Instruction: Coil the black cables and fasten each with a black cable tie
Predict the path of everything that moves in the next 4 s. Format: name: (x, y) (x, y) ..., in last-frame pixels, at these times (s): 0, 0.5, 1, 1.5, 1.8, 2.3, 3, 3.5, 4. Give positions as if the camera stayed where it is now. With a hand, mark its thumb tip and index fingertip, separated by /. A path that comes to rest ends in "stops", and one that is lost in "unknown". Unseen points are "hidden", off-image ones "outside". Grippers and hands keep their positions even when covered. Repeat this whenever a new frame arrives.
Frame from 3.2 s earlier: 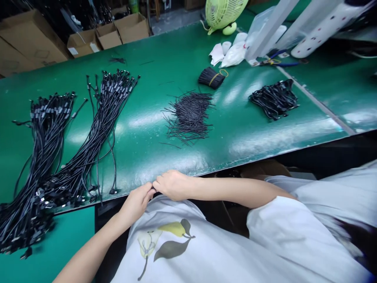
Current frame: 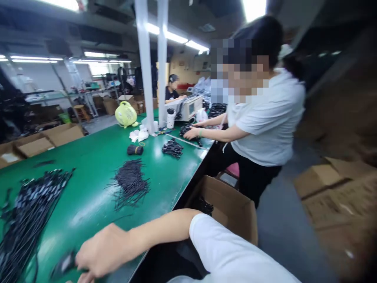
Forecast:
black cable: (66, 263) (89, 242) (97, 264) (94, 273) (86, 256) (92, 250) (104, 246) (157, 148) hidden
right hand: (82, 267)/(92, 264) (93, 262)/(102, 262) (97, 276)/(110, 270) (104, 255)/(92, 243) (93, 281)/(96, 237) (106, 260)/(108, 249) (100, 258)/(101, 241) (153, 146)/(152, 149) (131, 168)/(124, 167)

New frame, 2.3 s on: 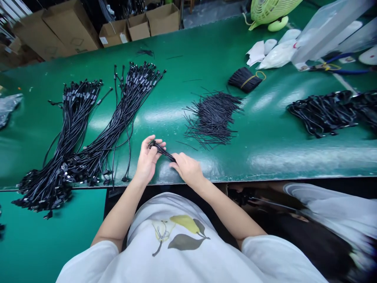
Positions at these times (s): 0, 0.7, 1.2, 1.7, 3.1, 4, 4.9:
black cable: (163, 152) (169, 154) (324, 85) hidden hidden hidden hidden
black cable: hidden hidden hidden hidden (78, 138) (105, 151) (129, 169)
left hand: (155, 146)/(155, 138) (166, 147)/(168, 141) (126, 167)/(119, 153) (104, 151)/(102, 143) (52, 203)/(59, 205) (63, 177)/(69, 172) (125, 177)/(132, 181)
right hand: (168, 164)/(171, 157) (164, 159)/(167, 148) (327, 77)/(300, 85) (239, 100)/(227, 94) (96, 81)/(105, 84) (164, 146)/(161, 143) (129, 172)/(135, 167)

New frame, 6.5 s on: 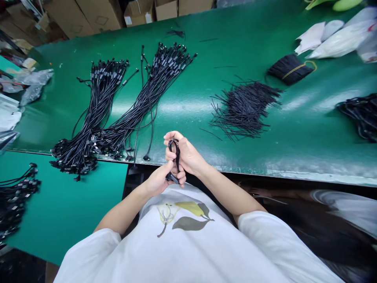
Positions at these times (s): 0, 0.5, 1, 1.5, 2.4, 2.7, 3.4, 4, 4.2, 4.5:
black cable: (174, 160) (179, 162) (189, 158) (193, 150) (201, 165) (188, 155) (198, 167) (186, 143) (186, 144) (187, 148)
left hand: (174, 159)/(181, 171) (170, 163)/(186, 168) (187, 164)/(187, 166) (186, 155)/(184, 147) (200, 165)/(202, 176) (194, 158)/(190, 166) (199, 166)/(196, 173) (188, 149)/(186, 154) (189, 150)/(189, 154) (189, 153)/(190, 157)
right hand: (178, 137)/(167, 139) (174, 128)/(174, 139) (188, 123)/(183, 136) (209, 119)/(202, 130) (202, 133)/(199, 144) (201, 153)/(194, 147) (203, 163)/(204, 166) (225, 136)/(223, 135) (221, 136)/(218, 138) (219, 137)/(218, 136)

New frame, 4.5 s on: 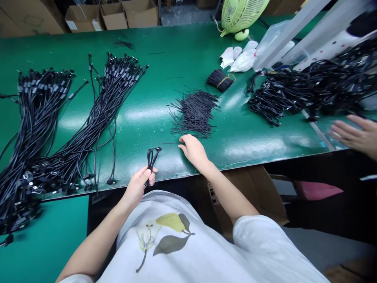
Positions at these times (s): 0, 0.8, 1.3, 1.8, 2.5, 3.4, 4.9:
black cable: (151, 163) (150, 158) (155, 161) (143, 151) (141, 168) (140, 158) (176, 152)
black cable tie: (171, 143) (148, 166) hidden hidden hidden hidden hidden
left hand: (153, 169)/(156, 171) (149, 166)/(155, 158) (152, 172)/(155, 160) (145, 163)/(140, 146) (143, 183)/(152, 186) (144, 169)/(147, 157) (174, 166)/(173, 164)
right hand: (180, 144)/(179, 143) (155, 171)/(155, 173) (150, 177)/(151, 173) (145, 155)/(146, 157) (144, 165)/(147, 165) (143, 164)/(147, 170) (173, 154)/(165, 158)

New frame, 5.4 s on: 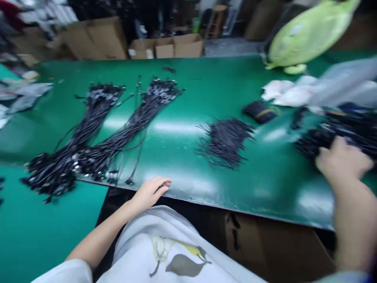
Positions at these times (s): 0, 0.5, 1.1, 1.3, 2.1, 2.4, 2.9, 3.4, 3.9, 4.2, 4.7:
black cable: hidden hidden hidden hidden (56, 139) (61, 166) (137, 180) (103, 155) (139, 174) (140, 175) (147, 186)
left hand: (164, 186)/(168, 181) (116, 138)/(116, 137) (111, 151)/(115, 145) (120, 158)/(120, 158) (32, 196)/(44, 208) outside (72, 192)/(83, 178) (57, 176)/(70, 167) (134, 184)/(139, 183) (131, 174)/(138, 183) (155, 196)/(155, 197)

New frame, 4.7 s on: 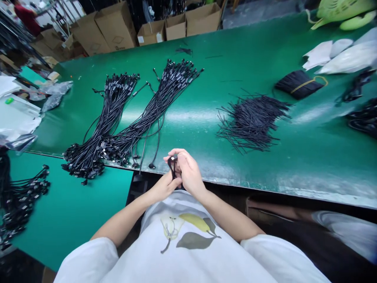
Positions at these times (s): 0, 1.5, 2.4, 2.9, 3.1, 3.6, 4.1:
black cable: (174, 167) (187, 160) (200, 160) (204, 162) (204, 158) (192, 155) (191, 156)
left hand: (182, 176)/(181, 179) (190, 171)/(187, 177) (203, 165)/(203, 171) (203, 165)/(201, 173) (199, 168)/(196, 175) (194, 159)/(193, 166) (193, 161)/(192, 168)
right hand: (180, 151)/(171, 153) (190, 150)/(187, 150) (206, 139)/(203, 139) (204, 150)/(199, 162) (194, 156)/(196, 162) (266, 118)/(262, 120) (275, 117)/(268, 120)

